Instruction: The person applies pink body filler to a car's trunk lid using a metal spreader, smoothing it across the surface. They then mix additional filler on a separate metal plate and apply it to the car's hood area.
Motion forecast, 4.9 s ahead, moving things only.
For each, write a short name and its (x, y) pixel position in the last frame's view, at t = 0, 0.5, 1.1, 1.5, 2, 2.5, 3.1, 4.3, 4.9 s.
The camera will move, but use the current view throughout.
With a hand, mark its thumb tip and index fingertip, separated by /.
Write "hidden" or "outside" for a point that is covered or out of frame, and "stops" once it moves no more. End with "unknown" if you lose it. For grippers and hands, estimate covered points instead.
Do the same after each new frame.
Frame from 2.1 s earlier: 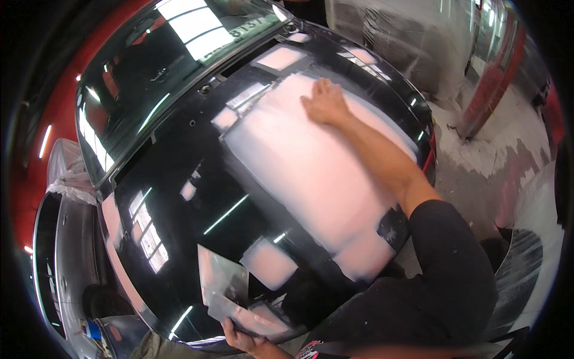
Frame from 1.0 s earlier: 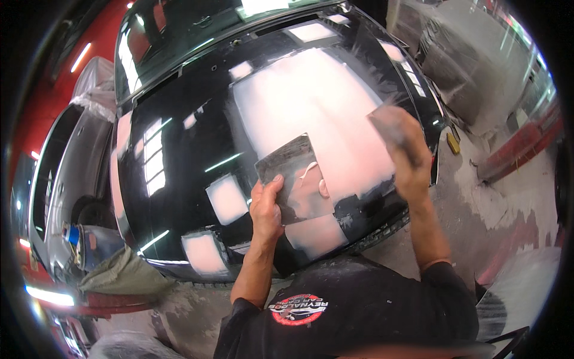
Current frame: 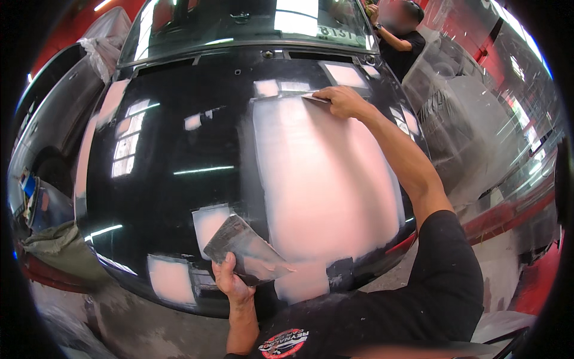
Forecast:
metal filler spreader plate: (246, 251) (246, 257) (241, 256) (247, 256) (243, 260) (247, 258) (248, 260) (251, 263) (241, 262)
metal filler spreader: (317, 100) (345, 117) (329, 134) (365, 173) (311, 97) (355, 209) (318, 98) (310, 96) (358, 206)
left hand: (226, 255)/(225, 236) (223, 257)/(225, 240) (221, 259)/(220, 240) (225, 259)/(223, 240) (224, 264)/(221, 242) (228, 262)/(226, 239) (226, 264)/(221, 243) (228, 267)/(222, 246) (220, 262)/(216, 239)
right hand: (337, 105)/(316, 96) (355, 126)/(335, 112) (343, 134)/(324, 130) (378, 172)/(354, 161) (327, 98)/(308, 94) (367, 214)/(350, 196) (336, 103)/(316, 95) (328, 100)/(307, 93) (369, 220)/(348, 200)

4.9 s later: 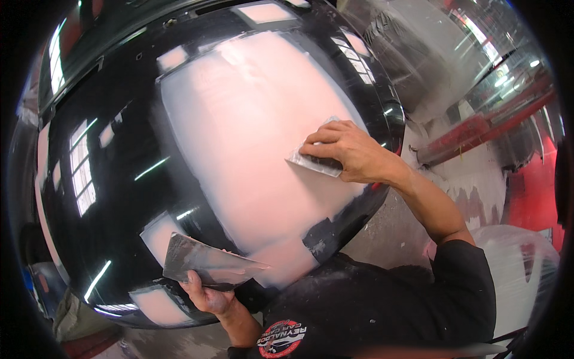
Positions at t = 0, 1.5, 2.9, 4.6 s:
metal filler spreader plate: (211, 263) (211, 261) (332, 327) (432, 251)
metal filler spreader: (317, 156) (342, 161) (338, 252) (429, 193)
left hand: (190, 274)/(177, 249) (191, 273)/(183, 246) (328, 339)/(307, 318) (429, 235)/(432, 234)
right hand: (335, 168)/(303, 152) (359, 168)/(333, 154) (349, 269)/(339, 284) (427, 204)/(434, 198)

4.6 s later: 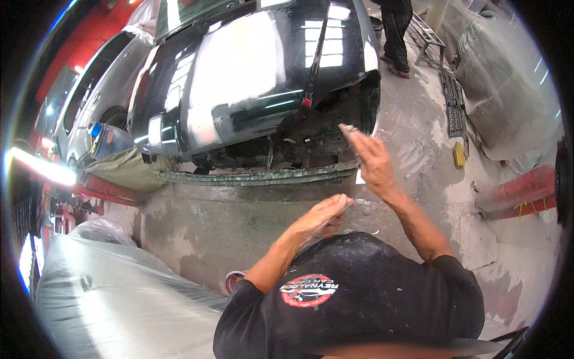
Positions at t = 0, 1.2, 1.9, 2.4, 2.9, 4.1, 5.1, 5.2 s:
metal filler spreader plate: (332, 221) (313, 181) (333, 176) (323, 166) (339, 170) (332, 191) (347, 180) (349, 182)
metal filler spreader: (350, 137) (382, 166) (357, 213) (380, 189) (348, 195) (371, 228) (336, 208) (338, 202)
left hand: (331, 190)/(346, 202) (303, 177)/(305, 167) (335, 179)/(306, 145) (324, 174)/(318, 153) (333, 174)/(346, 170) (332, 183)/(335, 189) (319, 175)/(349, 167) (325, 181)/(349, 172)
right hand: (356, 161)/(349, 142) (392, 174)/(388, 164) (352, 213)/(347, 204) (383, 197)/(380, 178) (346, 206)/(346, 185) (375, 209)/(368, 207) (332, 227)/(329, 197) (333, 213)/(338, 184)

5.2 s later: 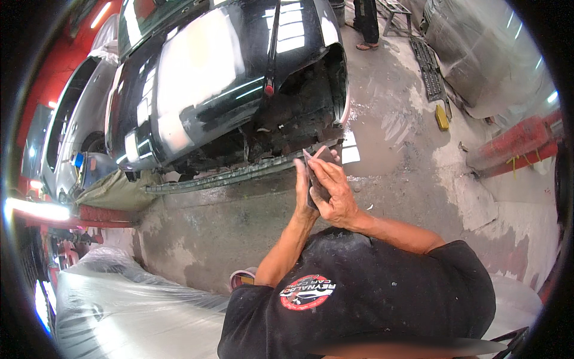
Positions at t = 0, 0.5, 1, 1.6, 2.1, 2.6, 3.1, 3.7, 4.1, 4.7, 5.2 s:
metal filler spreader plate: (325, 160) (309, 172) (288, 163) (310, 176) (334, 196) (292, 180) (305, 165) (301, 161) (314, 161) (308, 162) (325, 174)
metal filler spreader: (316, 182) (306, 189) (297, 197) (308, 173) (314, 158) (366, 159) (303, 214) (354, 153) (326, 181) (314, 127) (328, 125)
left hand: (300, 163)/(324, 149) (300, 172)/(300, 162) (258, 165)/(285, 143) (312, 175)/(316, 177) (334, 199)/(327, 174) (282, 171)/(274, 166) (282, 158)/(304, 144) (290, 171)/(295, 165) (293, 153)/(309, 145) (311, 160)/(309, 145) (336, 178)/(310, 157)
right hand: (313, 194)/(313, 164) (326, 175)/(325, 155) (304, 211)/(296, 185) (323, 170)/(322, 157) (321, 158)/(323, 175) (368, 159)/(373, 153) (311, 228)/(294, 199) (356, 138)/(348, 138) (316, 170)/(308, 156) (316, 130)/(313, 125) (337, 126)/(325, 128)

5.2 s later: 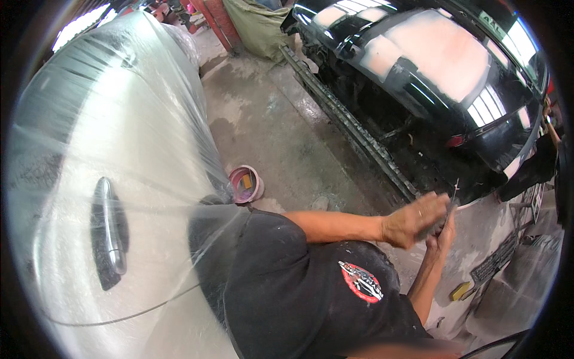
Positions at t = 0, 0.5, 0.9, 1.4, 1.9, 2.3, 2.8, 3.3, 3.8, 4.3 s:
metal filler spreader plate: (430, 226) (414, 169) (419, 178) (424, 187) (428, 196) (440, 199) (431, 192) (437, 194) (429, 192) (403, 171)
metal filler spreader: (451, 203) (432, 228) (448, 224) (435, 233) (422, 228) (437, 215) (427, 219) (428, 229) (419, 232) (438, 228)
left hand: (426, 236)/(443, 209) (413, 175)/(411, 166) (423, 256)/(455, 239) (449, 213)/(448, 199) (433, 193)/(431, 200) (437, 207)/(438, 194) (432, 192)/(426, 205) (437, 195)/(434, 210) (430, 194)/(421, 206) (404, 160)/(406, 160)
right hand: (454, 212)/(448, 202) (437, 225)/(443, 217) (479, 233)/(468, 202) (461, 222)/(449, 201) (439, 219)/(445, 205) (436, 223)/(442, 200) (428, 228)/(426, 208) (441, 227)/(430, 212) (426, 233)/(424, 211) (439, 239)/(444, 234)

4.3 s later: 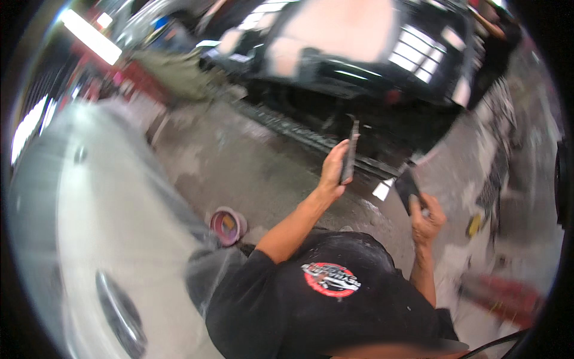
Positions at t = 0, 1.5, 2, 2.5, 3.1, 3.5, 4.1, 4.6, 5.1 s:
metal filler spreader plate: (350, 154) (382, 165) (368, 171) (362, 164) (374, 178) (377, 156) (352, 147) (362, 158) (378, 149)
metal filler spreader: (409, 190) (371, 183) (412, 182) (348, 206) (403, 160) (347, 196) (413, 168) (355, 192) (361, 171)
left hand: (345, 144)/(349, 142) (362, 163)/(384, 162) (353, 169)/(360, 162) (331, 142)/(373, 147) (368, 158)/(387, 164) (326, 133)/(383, 134) (332, 138)/(346, 153) (337, 134)/(362, 140) (346, 144)/(381, 135)
right hand: (414, 201)/(418, 194) (359, 196)/(377, 168) (421, 171)/(415, 165) (349, 227)/(349, 193) (404, 167)/(404, 158) (351, 214)/(357, 176) (414, 165)/(412, 157) (358, 217)/(357, 178) (348, 194)/(366, 157)

